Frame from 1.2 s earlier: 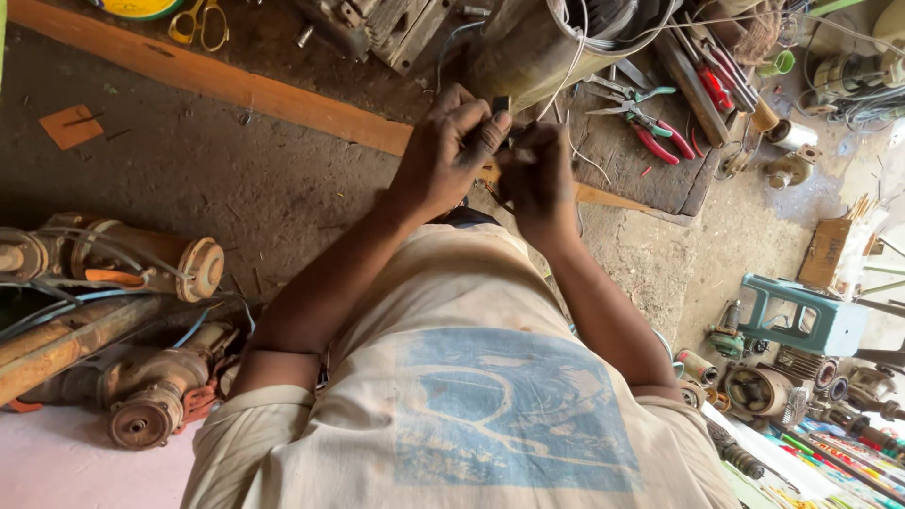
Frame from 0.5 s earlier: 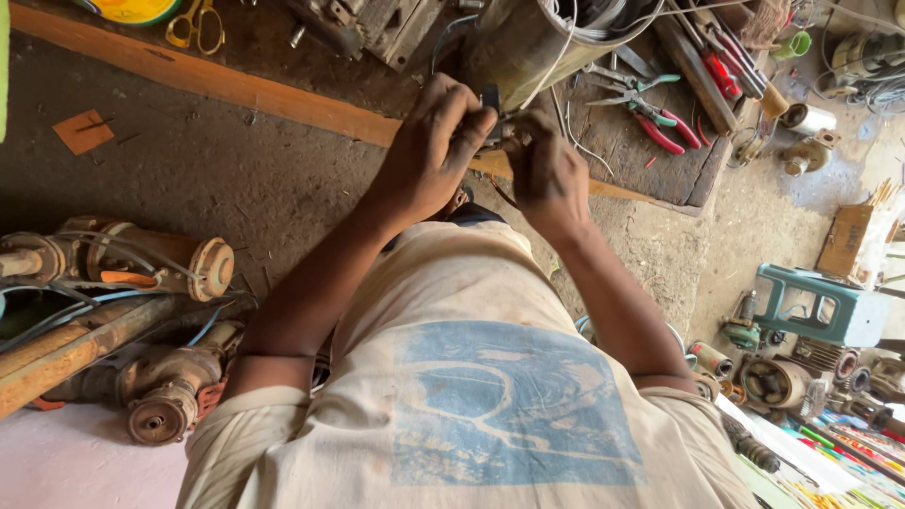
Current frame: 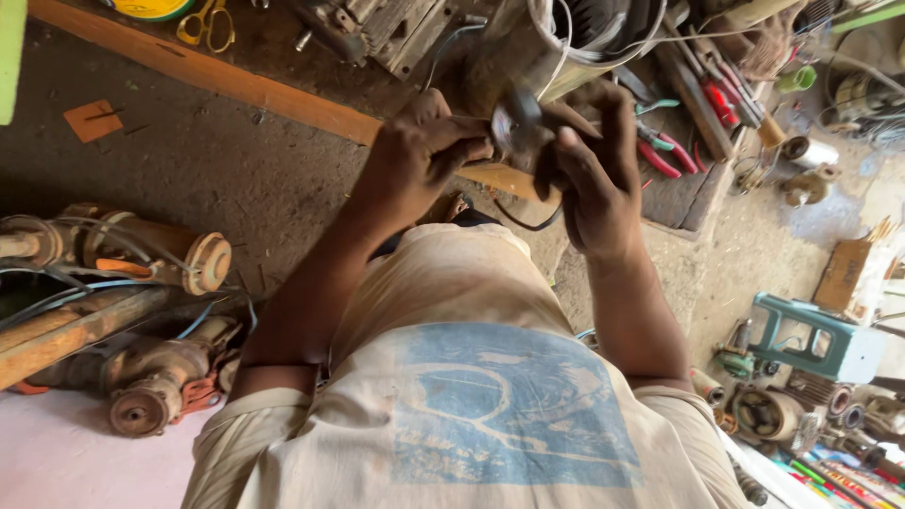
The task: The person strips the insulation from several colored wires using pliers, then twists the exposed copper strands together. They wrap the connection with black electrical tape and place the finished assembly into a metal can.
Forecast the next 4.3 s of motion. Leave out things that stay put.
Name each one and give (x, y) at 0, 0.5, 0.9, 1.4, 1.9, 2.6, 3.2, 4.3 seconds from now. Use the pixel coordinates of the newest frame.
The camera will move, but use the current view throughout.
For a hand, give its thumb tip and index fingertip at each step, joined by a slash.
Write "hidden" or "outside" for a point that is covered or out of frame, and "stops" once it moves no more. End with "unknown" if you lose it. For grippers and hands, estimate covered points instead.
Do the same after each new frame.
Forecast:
black electrical tape roll: (518, 124) (516, 144) (521, 132) (491, 81) (520, 133) (499, 145) (518, 198) hidden
spliced white and black wires: (498, 141) (498, 129) (498, 115) (523, 101) (510, 122) (506, 131) (475, 129) (500, 148)
left hand: (479, 147)/(480, 138) (472, 134)/(480, 126) (498, 104)/(479, 135) (508, 120)/(483, 125) (490, 139)/(485, 129) (507, 119)/(484, 123) (493, 139)/(470, 139) unknown
right hand: (564, 143)/(574, 116) (543, 129)/(560, 112) (522, 136)/(528, 110) (542, 111)/(559, 96) (559, 117)/(561, 72) (506, 159)/(500, 121) (533, 213)/(517, 202) (520, 193)/(519, 184)

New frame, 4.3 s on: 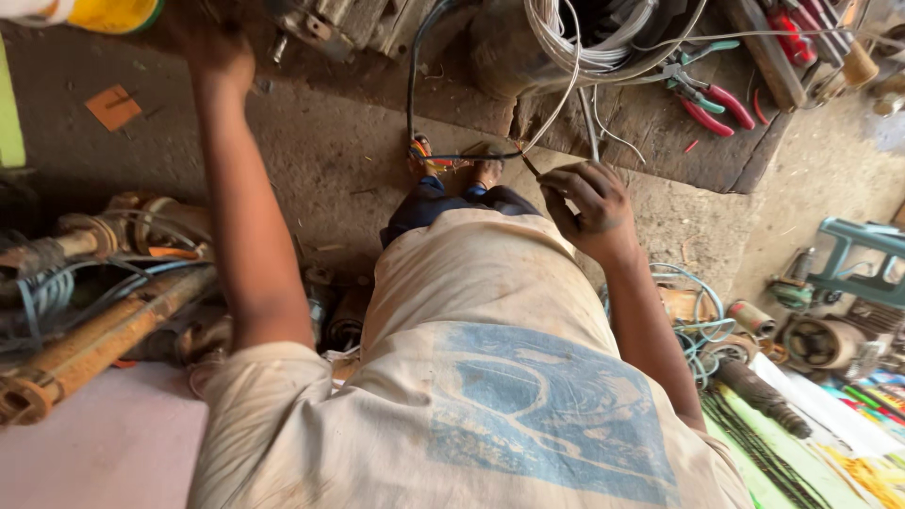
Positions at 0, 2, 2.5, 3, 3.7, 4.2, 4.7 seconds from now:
spliced white and black wires: (522, 153) (445, 159) stops
brass-handled scissors: hidden (781, 201) (733, 161) (709, 155) (724, 132) (748, 98) (746, 61)
black rubber sheet: hidden hidden (713, 88) (693, 96) (718, 74) (734, 76) (712, 93)
right hand: (548, 189)/(547, 181) (721, 227)/(711, 222) (721, 163)/(685, 193) (681, 169)/(669, 188) (700, 147)/(692, 172) (737, 102)/(718, 127) (737, 97)/(753, 57)

